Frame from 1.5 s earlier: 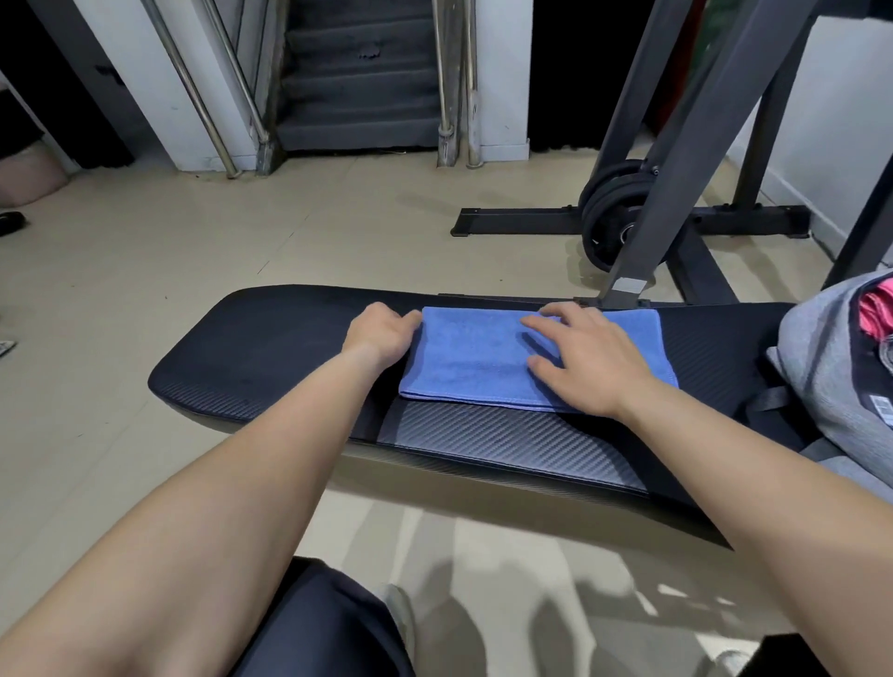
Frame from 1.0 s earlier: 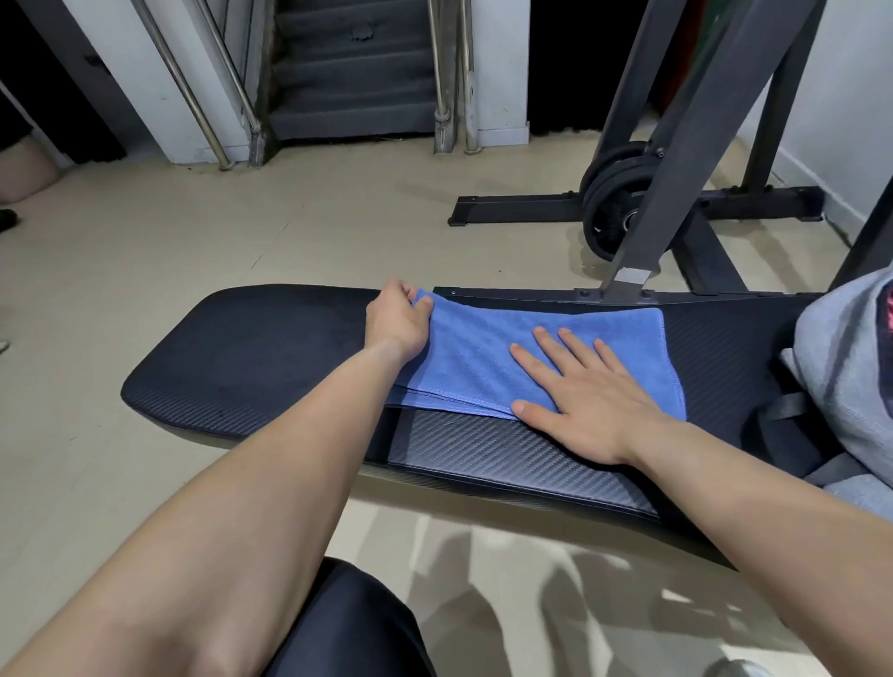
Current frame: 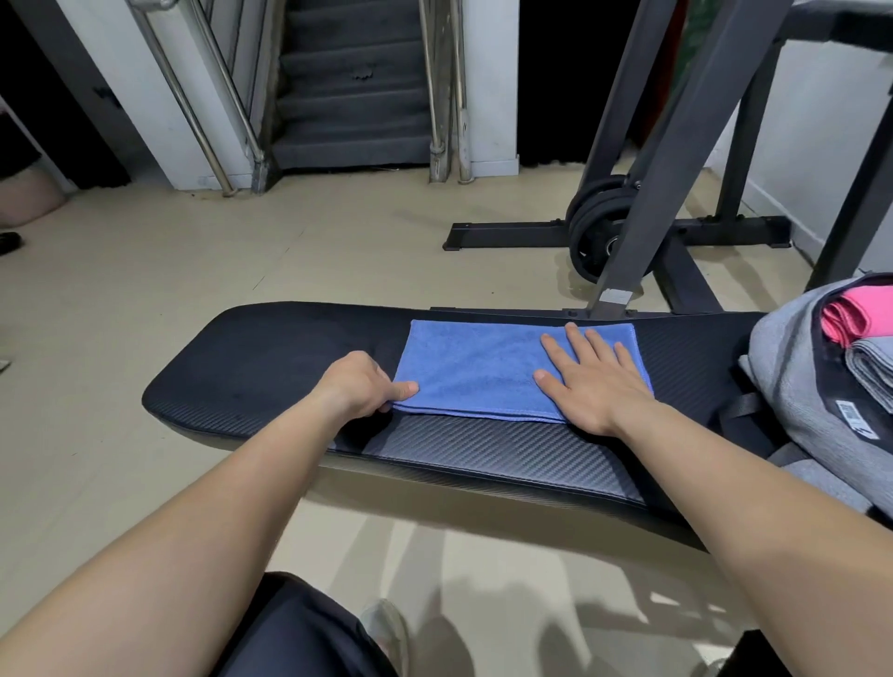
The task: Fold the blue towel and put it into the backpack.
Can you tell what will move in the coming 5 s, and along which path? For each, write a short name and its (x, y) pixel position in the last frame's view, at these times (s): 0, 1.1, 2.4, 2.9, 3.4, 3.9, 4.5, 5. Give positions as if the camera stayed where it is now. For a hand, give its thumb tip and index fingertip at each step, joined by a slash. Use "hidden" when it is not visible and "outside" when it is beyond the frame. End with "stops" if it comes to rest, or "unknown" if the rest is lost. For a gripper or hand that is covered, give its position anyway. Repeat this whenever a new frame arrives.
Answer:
blue towel: (516, 371) (509, 367) (547, 375) (541, 391) (523, 406) (521, 395) (520, 391) (523, 416)
left hand: (418, 383)/(384, 402) (477, 302)/(471, 286) (554, 366)/(530, 330) (524, 363)/(520, 328) (512, 380)/(479, 351) (484, 366)/(460, 343) (472, 361)/(478, 347) (471, 418)/(478, 399)
right hand: (540, 369)/(548, 333) (478, 386)/(488, 345) (567, 361)/(564, 324) (557, 374)/(570, 353) (553, 383)/(570, 324) (544, 378)/(559, 349) (566, 357)/(572, 348) (580, 403)/(585, 399)

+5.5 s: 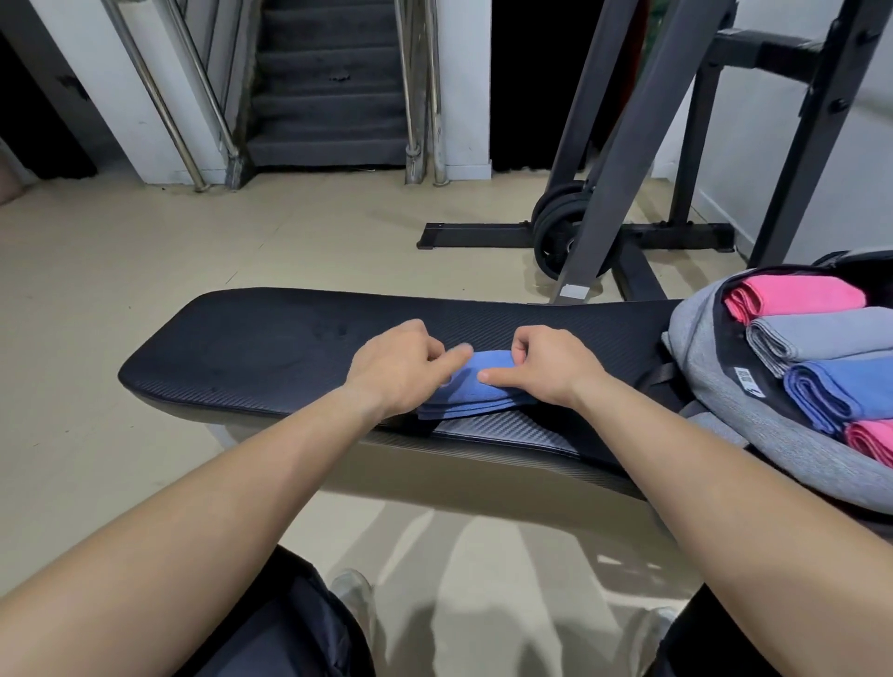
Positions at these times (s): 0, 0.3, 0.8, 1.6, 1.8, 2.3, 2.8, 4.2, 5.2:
blue towel: (477, 384) (486, 381) (488, 395) (490, 393) (493, 394) (498, 415) (581, 453) (794, 332) (768, 360)
left hand: (465, 345)/(436, 385) (468, 334)/(458, 336) (468, 352)/(458, 364) (469, 355)/(468, 344) (470, 355)/(466, 345) (493, 398)/(489, 387) (588, 449)/(575, 437) (732, 354)/(752, 356) (742, 324)/(749, 341)
right hand: (477, 373)/(524, 365) (478, 376)/(513, 361) (486, 341)/(492, 352) (488, 351)/(485, 336) (488, 349)/(485, 336) (498, 386)/(513, 387) (580, 412)/(607, 375) (786, 309)/(805, 321) (772, 366)/(813, 333)

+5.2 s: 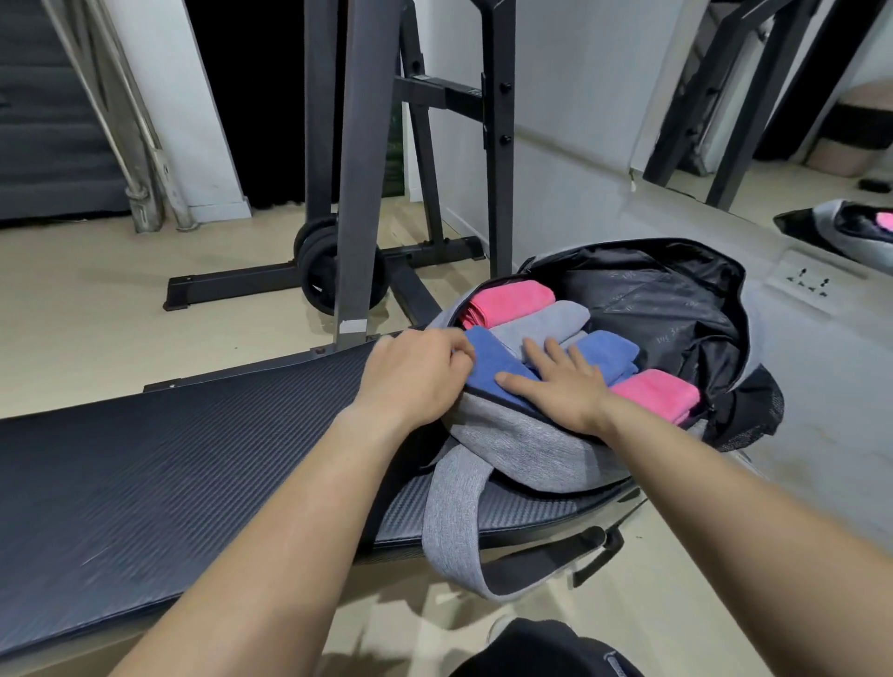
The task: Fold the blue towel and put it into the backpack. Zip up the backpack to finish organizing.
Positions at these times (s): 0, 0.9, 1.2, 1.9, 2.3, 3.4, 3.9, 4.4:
blue towel: (500, 368) (518, 393) (515, 392) (472, 365) (472, 365) (472, 365) hidden hidden
gray and black backpack: (600, 366) (600, 366) (600, 366) (600, 366) (599, 379) (611, 369) (612, 378) (588, 382)
left hand: (457, 352)/(470, 364) (523, 371)/(517, 324) (523, 380)/(531, 348) (586, 357)/(588, 332) (629, 272)/(632, 274) (559, 231)/(562, 168) (477, 370)/(474, 359) (682, 487)/(666, 420)
right hand: (498, 379)/(522, 336) (528, 395)/(534, 351) (533, 395)/(537, 351) (584, 385)/(595, 344) (745, 310)/(747, 293) (611, 299)/(603, 276) (552, 406)/(538, 386) (706, 461)/(729, 464)

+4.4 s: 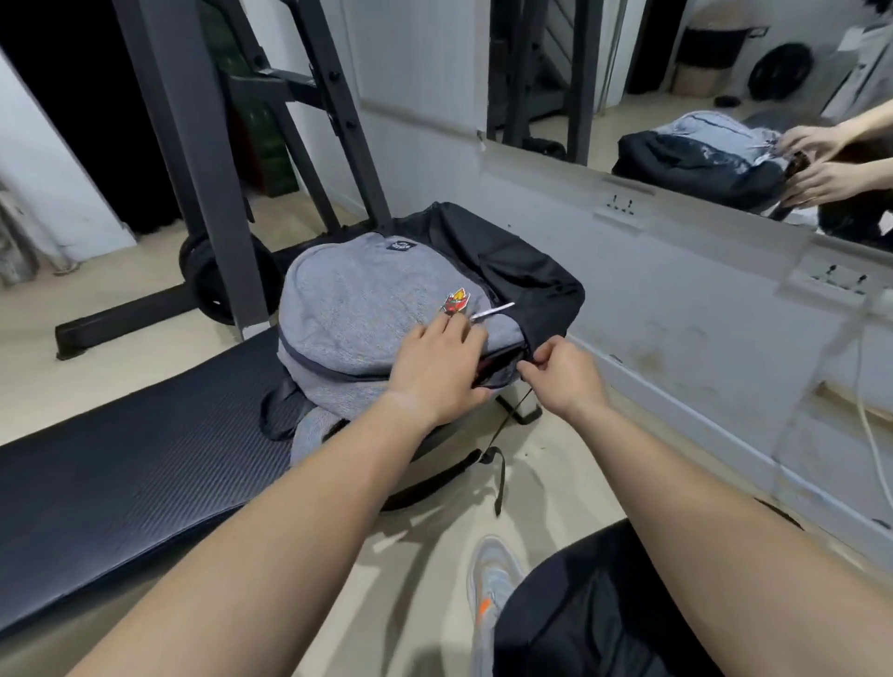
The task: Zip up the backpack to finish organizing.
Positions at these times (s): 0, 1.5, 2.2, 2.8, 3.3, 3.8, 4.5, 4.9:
gray and black backpack: (419, 328) (421, 326) (425, 316) (422, 322) (393, 321) (366, 328) (357, 337) (369, 335)
left hand: (491, 390)/(475, 342) (486, 396)/(481, 348) (506, 360)/(504, 359) (344, 376)/(346, 381) (263, 349)/(266, 355) (259, 317)/(258, 319) (283, 307)/(278, 308) (273, 301)/(272, 302)
right hand: (521, 366)/(536, 364) (489, 381)/(499, 398) (527, 365)/(510, 348) (469, 374)/(463, 356) (399, 368)/(414, 365) (324, 392)/(333, 383) (277, 382)/(310, 377) (269, 348)/(289, 352)

